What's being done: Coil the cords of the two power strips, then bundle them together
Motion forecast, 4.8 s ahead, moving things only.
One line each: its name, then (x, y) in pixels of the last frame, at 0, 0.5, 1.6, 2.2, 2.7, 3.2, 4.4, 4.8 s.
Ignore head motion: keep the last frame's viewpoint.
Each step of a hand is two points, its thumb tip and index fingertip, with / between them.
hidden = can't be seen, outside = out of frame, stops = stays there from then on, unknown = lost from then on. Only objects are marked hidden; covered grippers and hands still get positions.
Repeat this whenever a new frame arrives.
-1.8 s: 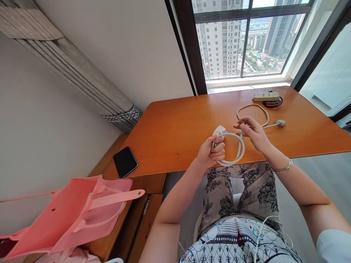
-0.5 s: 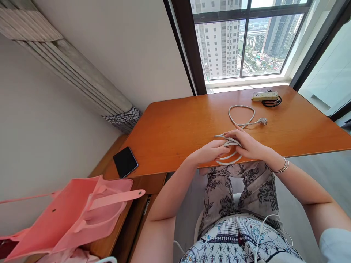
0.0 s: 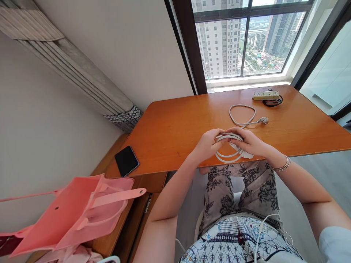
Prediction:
white power strip with cord: (237, 148) (238, 147) (211, 126) (217, 134) (219, 133) (225, 134) (234, 147) (236, 147)
left hand: (229, 140)/(226, 136) (228, 132)/(227, 142) (204, 121)/(207, 129) (213, 127)/(216, 137) (214, 129)/(218, 138) (217, 132)/(221, 140) (222, 141)/(223, 131) (221, 141)/(224, 133)
right hand: (230, 141)/(224, 134) (231, 139)/(224, 133) (236, 144)/(237, 142) (238, 142)/(234, 122) (236, 137)/(236, 127) (238, 145)/(236, 140) (235, 144)/(235, 140) (238, 143)/(236, 139)

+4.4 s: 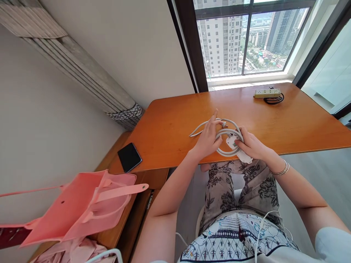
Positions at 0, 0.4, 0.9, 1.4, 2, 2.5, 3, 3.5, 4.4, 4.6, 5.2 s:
white power strip with cord: (235, 144) (237, 144) (236, 140) (234, 137) (217, 118) (215, 124) (230, 140) (231, 141) (231, 137) (232, 138) (226, 121)
left hand: (223, 137)/(224, 128) (222, 138)/(225, 130) (228, 133)/(224, 138) (223, 121)/(222, 133) (198, 109)/(204, 119) (196, 111)/(201, 125) (221, 125)/(218, 141) (225, 129)/(219, 143) (225, 130)/(221, 124) (229, 134)/(227, 130) (220, 108)/(211, 121)
right hand: (236, 140)/(235, 137) (239, 140)/(237, 135) (237, 134)/(235, 130) (236, 132)/(234, 124) (225, 165)/(222, 160) (269, 112)/(271, 114) (234, 127)/(226, 114) (234, 143)/(229, 123) (233, 133)/(226, 121) (234, 133)/(226, 123) (234, 148)/(226, 156)

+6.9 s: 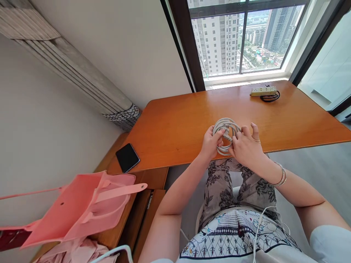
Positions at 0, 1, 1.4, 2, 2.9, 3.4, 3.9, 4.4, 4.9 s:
left hand: (226, 129)/(217, 132) (227, 133)/(216, 134) (226, 133)/(219, 138) (217, 127)/(213, 137) (217, 131)/(214, 142) (212, 127)/(212, 139) (221, 137)/(215, 123) (221, 134)/(215, 129) (217, 132)/(214, 130)
right hand: (231, 143)/(234, 144) (228, 138)/(229, 137) (225, 137)/(227, 137) (245, 123)/(240, 125) (240, 124)/(238, 129) (230, 136)/(232, 132) (230, 138)/(233, 136) (227, 138)/(231, 139) (227, 135)/(228, 136)

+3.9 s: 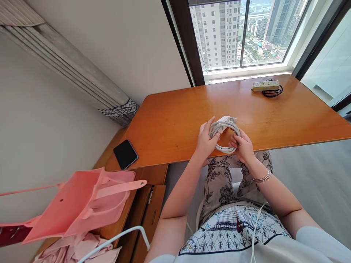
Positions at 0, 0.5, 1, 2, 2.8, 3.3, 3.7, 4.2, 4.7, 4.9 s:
white power strip with cord: (224, 126) (222, 127) (222, 125) (215, 132) (234, 136) (229, 132) (230, 134) (233, 129) (234, 132) (236, 131)
left hand: (221, 133)/(215, 119) (222, 131)/(215, 125) (218, 128)/(214, 126) (219, 141)/(216, 127) (227, 143)/(229, 127) unknown
right hand: (231, 135)/(234, 133) (227, 135)/(231, 136) (228, 131)/(228, 133) (234, 126)/(236, 132) (245, 121)/(234, 132) (252, 126)/(232, 132) (240, 126)/(231, 128) (246, 126)/(239, 121) (247, 130)/(240, 125) (249, 129)/(245, 126)

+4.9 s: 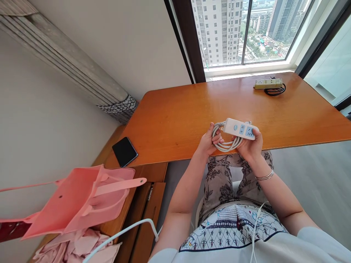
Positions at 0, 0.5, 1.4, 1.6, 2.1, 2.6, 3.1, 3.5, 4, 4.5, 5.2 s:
white power strip with cord: (237, 131) (236, 131) (238, 133) (240, 133) (240, 131) (271, 113) (291, 107) (288, 104) (287, 103) (283, 105) (280, 106)
left hand: (211, 119)/(217, 134) (210, 122)/(217, 136) (217, 126)/(223, 140) (218, 127)/(223, 141) (216, 126)/(223, 136) (224, 133)/(224, 133) (224, 136)/(224, 137) (224, 136)/(224, 137) (225, 138)/(224, 139) (231, 140)/(232, 139) (283, 133)/(284, 120)
right hand: (251, 128)/(246, 125) (250, 126)/(248, 126) (252, 122)/(251, 127) (254, 122)/(254, 129) (249, 125)/(243, 125) (279, 108)/(276, 110) (302, 101)/(305, 105) (281, 99)/(290, 90) (245, 110)/(242, 105) (291, 105)/(285, 97) (284, 102)/(280, 102)

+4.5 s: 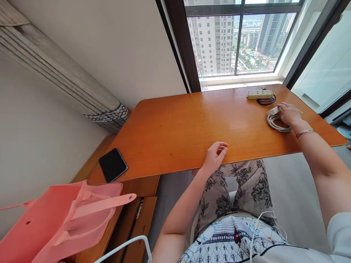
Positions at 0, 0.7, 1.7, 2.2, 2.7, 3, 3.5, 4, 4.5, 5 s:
white power strip with cord: (276, 114) (273, 115) (284, 118) (283, 117) (283, 117) (286, 116) stops
left hand: (228, 149)/(229, 147) (278, 141)/(277, 128) (278, 135)/(275, 126) (258, 146)/(260, 138) (228, 144)/(229, 138) (223, 145)/(223, 140) (223, 148)/(224, 142) stops
right hand: (283, 113)/(277, 106) (276, 111)/(273, 110) (280, 127)/(285, 116) (284, 118)/(289, 112) (284, 118)/(288, 112) (266, 121)/(266, 114) (224, 121)/(220, 117) (224, 125)/(224, 128) (224, 129)/(223, 131) (223, 131)/(222, 133)

